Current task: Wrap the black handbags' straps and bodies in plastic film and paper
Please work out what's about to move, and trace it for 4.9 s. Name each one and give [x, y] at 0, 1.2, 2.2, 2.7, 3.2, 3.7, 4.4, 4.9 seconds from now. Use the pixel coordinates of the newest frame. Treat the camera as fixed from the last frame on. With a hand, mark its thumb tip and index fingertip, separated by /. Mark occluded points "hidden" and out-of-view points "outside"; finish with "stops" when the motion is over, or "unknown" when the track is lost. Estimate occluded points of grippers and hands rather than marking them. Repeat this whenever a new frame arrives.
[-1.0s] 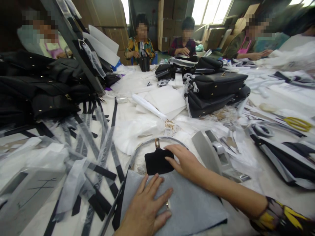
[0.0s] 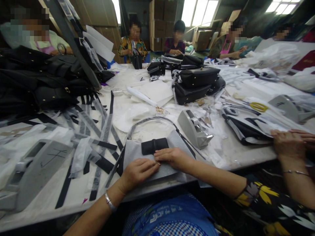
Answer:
black handbag with tissue cover: [155, 157] [154, 156] [152, 147] [155, 156] [155, 157] [152, 156] [152, 157] [154, 154]
white foam pad: hidden hidden [137, 84] [149, 130] [143, 133] [154, 158] [154, 162] hidden
left hand: [154, 169]/[160, 166] [155, 169]/[160, 169] [163, 142]/[165, 139] [155, 168]/[159, 168] [156, 168]/[160, 167] [154, 173]/[158, 168] [160, 174]/[165, 160] unknown
right hand: [162, 159]/[154, 162] [155, 161]/[157, 160] [130, 88]/[131, 87] [169, 124]/[163, 117] [166, 130]/[149, 127] [170, 161]/[156, 156] [172, 153]/[161, 149] [153, 98]/[155, 95]

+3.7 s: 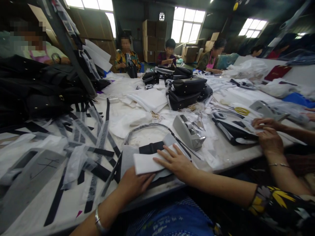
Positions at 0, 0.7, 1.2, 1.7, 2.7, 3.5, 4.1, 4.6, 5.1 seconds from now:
black handbag with tissue cover: [150, 159] [150, 161] [152, 158] [152, 158] [152, 158] [153, 160] [152, 157] [140, 137] [140, 137]
white foam pad: [152, 162] [153, 165] hidden hidden [156, 159] [156, 161] [149, 153] [132, 128] [130, 126]
long white roll of strips: [140, 102] [140, 102] [143, 101] [163, 186] hidden hidden hidden hidden hidden
translucent wrapping strip: hidden hidden hidden hidden hidden hidden [188, 171] [179, 169] [176, 171]
left hand: [153, 177]/[156, 171] [159, 177]/[163, 163] unknown
right hand: [168, 165]/[154, 159] [169, 156]/[159, 153] [149, 104]/[150, 102] [203, 150]/[192, 148] [184, 167]/[176, 163] [180, 191]/[175, 183] [170, 193]/[168, 186] [174, 157]/[174, 158] [178, 164]/[177, 168]

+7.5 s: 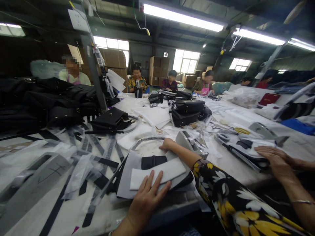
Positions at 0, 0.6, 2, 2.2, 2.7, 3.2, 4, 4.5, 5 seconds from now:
translucent wrapping strip: [168, 149] [171, 143] [177, 188] [176, 188] [176, 185] [176, 178] [177, 211] [187, 233] [176, 176]
left hand: [159, 191]/[171, 184] [157, 189]/[170, 183] [162, 189]/[173, 178] [161, 189]/[173, 178] [162, 189]/[174, 179] [159, 194]/[173, 178] [168, 188]/[173, 180] [170, 188]/[175, 181] [169, 189]/[174, 186]
right hand: [160, 144]/[162, 142] [170, 144]/[168, 143] [160, 166]/[160, 160] [160, 165]/[166, 163] [168, 162]/[169, 164] [180, 187]/[176, 181] [178, 224]/[170, 221] outside [176, 169]/[170, 168]

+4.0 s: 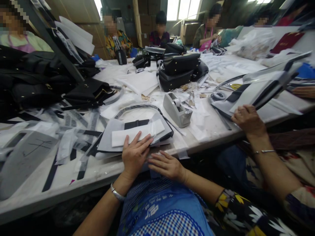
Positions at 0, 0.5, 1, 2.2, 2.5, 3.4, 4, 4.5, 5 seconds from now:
translucent wrapping strip: [155, 161] [156, 174] [154, 135] [153, 126] [154, 126] [154, 127] [152, 127] [152, 130] [155, 130]
right hand: [157, 169]/[149, 168] [163, 183]/[152, 181] [155, 129]/[149, 129] [176, 104]/[174, 102] [180, 102]/[181, 110] [191, 120]/[190, 124] [165, 130]/[166, 131] [151, 130]/[154, 125] [152, 125]/[153, 121]

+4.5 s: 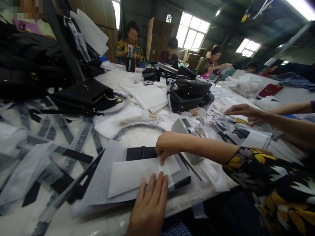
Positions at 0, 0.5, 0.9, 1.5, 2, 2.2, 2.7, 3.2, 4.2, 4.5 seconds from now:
white foam pad: [143, 175] [143, 175] [143, 175] [143, 175] [141, 174] [144, 169] [139, 167] [142, 170] [144, 167] [142, 170]
translucent wrapping strip: [162, 167] [164, 164] [165, 164] [167, 168] [167, 182] [166, 182] [166, 182] [171, 151] [162, 135] [170, 171]
left hand: [161, 196]/[167, 179] [160, 194]/[167, 180] [157, 195]/[166, 180] [153, 194]/[166, 177] [112, 198]/[130, 182] [113, 198]/[129, 181] [116, 200]/[129, 183] [124, 201]/[135, 184] [156, 186]/[163, 172] [158, 187]/[163, 171]
right hand: [161, 165]/[163, 157] [160, 156]/[161, 149] [160, 149]/[160, 149] [161, 159]/[157, 149] [170, 196]/[159, 187] [157, 213]/[154, 220] outside/[141, 233] [173, 175]/[160, 171] [161, 122]/[160, 121] [180, 177]/[168, 176]

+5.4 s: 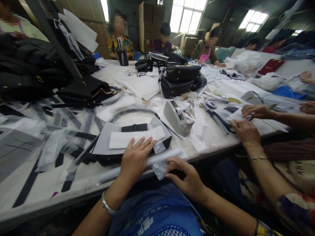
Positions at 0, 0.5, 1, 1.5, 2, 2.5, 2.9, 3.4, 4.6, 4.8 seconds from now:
long white roll of strips: [140, 166] [140, 166] [140, 166] [143, 162] [128, 163] [113, 164] stops
translucent wrapping strip: [158, 144] [158, 144] [158, 144] [158, 144] [158, 139] [157, 141] [155, 142] [159, 157] [161, 161] [160, 162]
left hand: [149, 150]/[156, 141] [147, 150]/[156, 140] [147, 150]/[155, 140] [146, 148]/[156, 140] [146, 146]/[156, 138] [142, 149]/[155, 138] [140, 150]/[153, 136] [141, 150]/[154, 137] [150, 146]/[155, 138] [150, 146]/[154, 138]
right hand: [168, 174]/[167, 161] [169, 185]/[161, 185] [168, 170]/[162, 165] [158, 159]/[154, 155] [152, 149]/[147, 148] [163, 146]/[158, 139] [164, 149]/[156, 149] [165, 162]/[158, 160] [174, 173]/[161, 168] [167, 176]/[160, 175]

